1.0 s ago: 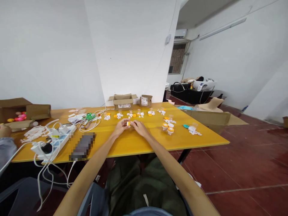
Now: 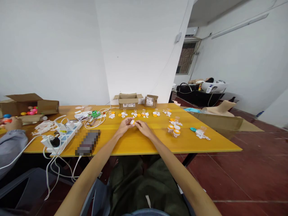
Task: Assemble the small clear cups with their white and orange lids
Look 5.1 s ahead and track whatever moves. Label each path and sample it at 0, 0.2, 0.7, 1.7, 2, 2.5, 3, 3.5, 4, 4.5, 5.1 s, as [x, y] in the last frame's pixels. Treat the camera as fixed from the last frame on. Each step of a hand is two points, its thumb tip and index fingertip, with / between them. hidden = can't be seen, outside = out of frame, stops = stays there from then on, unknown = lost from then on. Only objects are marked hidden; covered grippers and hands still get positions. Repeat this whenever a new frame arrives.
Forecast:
clear cup with white and orange lid: [133, 123] [133, 122] [133, 123] [134, 124] [135, 126] [157, 130] hidden hidden hidden [180, 131] [180, 131]
left hand: [135, 125]/[134, 120] [135, 125]/[133, 119] [135, 125]/[135, 118] [135, 126]/[134, 120] [137, 129]/[136, 124] [159, 135]/[158, 126] [170, 137]/[167, 126] [154, 132]/[153, 123] [147, 129]/[147, 125] [146, 129]/[146, 126] [146, 130]/[146, 128]
right hand: [133, 123]/[132, 124] [132, 125]/[131, 125] [131, 128]/[131, 128] [131, 128]/[132, 128] [138, 135]/[138, 127] [169, 125]/[170, 123] [166, 127]/[166, 123] [169, 126]/[167, 125] [172, 126]/[175, 125] [156, 119]/[159, 114] [167, 116]/[172, 113]

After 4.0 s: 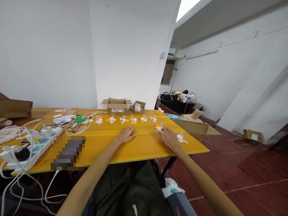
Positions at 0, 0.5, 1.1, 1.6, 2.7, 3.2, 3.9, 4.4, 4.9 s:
small clear cup: [162, 125] [162, 125] hidden hidden hidden [124, 130] stops
orange lid ring: [158, 125] hidden hidden hidden hidden [124, 134] hidden hidden hidden
small white plastic parts: [159, 128] [159, 128] hidden hidden hidden [126, 134] [129, 134] stops
left hand: [136, 135]/[135, 132] [135, 135]/[134, 132] [134, 136]/[134, 134] [134, 137]/[134, 135] [122, 125]/[123, 125] [120, 124]/[123, 127] [123, 132]/[126, 128] [126, 136]/[130, 133] [124, 135]/[128, 133]
right hand: [158, 132]/[160, 131] [144, 125]/[146, 120] [153, 122]/[157, 120] [152, 123]/[155, 122] [123, 131]/[124, 132] [122, 128]/[121, 129] [127, 127]/[127, 128] [129, 132]/[129, 132] [130, 132]/[128, 132]

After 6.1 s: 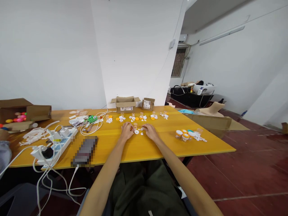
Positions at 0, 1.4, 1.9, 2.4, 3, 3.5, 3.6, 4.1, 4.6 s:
round white lid: [136, 132] [136, 131] [137, 131] [142, 131] [142, 132] [141, 133] stops
left hand: [133, 129]/[134, 130] [137, 133]/[138, 131] [138, 133]/[138, 131] [144, 134]/[143, 131] [143, 135]/[143, 132] [142, 136]/[142, 133] [142, 136]/[142, 133] stops

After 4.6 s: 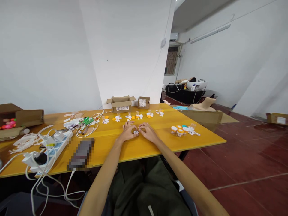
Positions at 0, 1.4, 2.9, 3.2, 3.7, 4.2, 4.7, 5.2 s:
left hand: [137, 135]/[137, 132] [129, 129]/[128, 126] [128, 129]/[131, 121] [128, 130]/[134, 125] [127, 128]/[132, 128] [127, 127]/[132, 126] [133, 133]/[134, 131] [134, 135]/[134, 135]
right hand: [138, 130]/[137, 132] [134, 134]/[133, 135] [140, 131]/[134, 128] [137, 131]/[133, 127] [139, 130]/[134, 126] [138, 131]/[133, 130] [138, 129]/[136, 131] [137, 131]/[133, 130]

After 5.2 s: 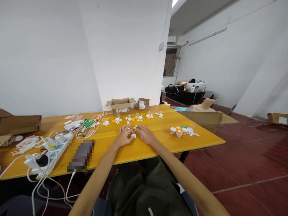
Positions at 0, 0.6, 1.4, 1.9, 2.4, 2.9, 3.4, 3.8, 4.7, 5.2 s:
left hand: [134, 137]/[134, 136] [128, 134]/[130, 133] [134, 137]/[134, 136] stops
right hand: [137, 133]/[133, 132] [136, 132]/[134, 134] [135, 134]/[134, 136] stops

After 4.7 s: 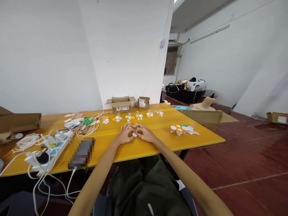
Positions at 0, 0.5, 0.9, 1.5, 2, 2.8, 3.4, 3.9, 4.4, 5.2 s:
left hand: [134, 137]/[135, 135] [133, 137]/[135, 133] [127, 133]/[132, 133] [128, 132]/[130, 134] [129, 133]/[130, 134] [133, 134]/[134, 136] stops

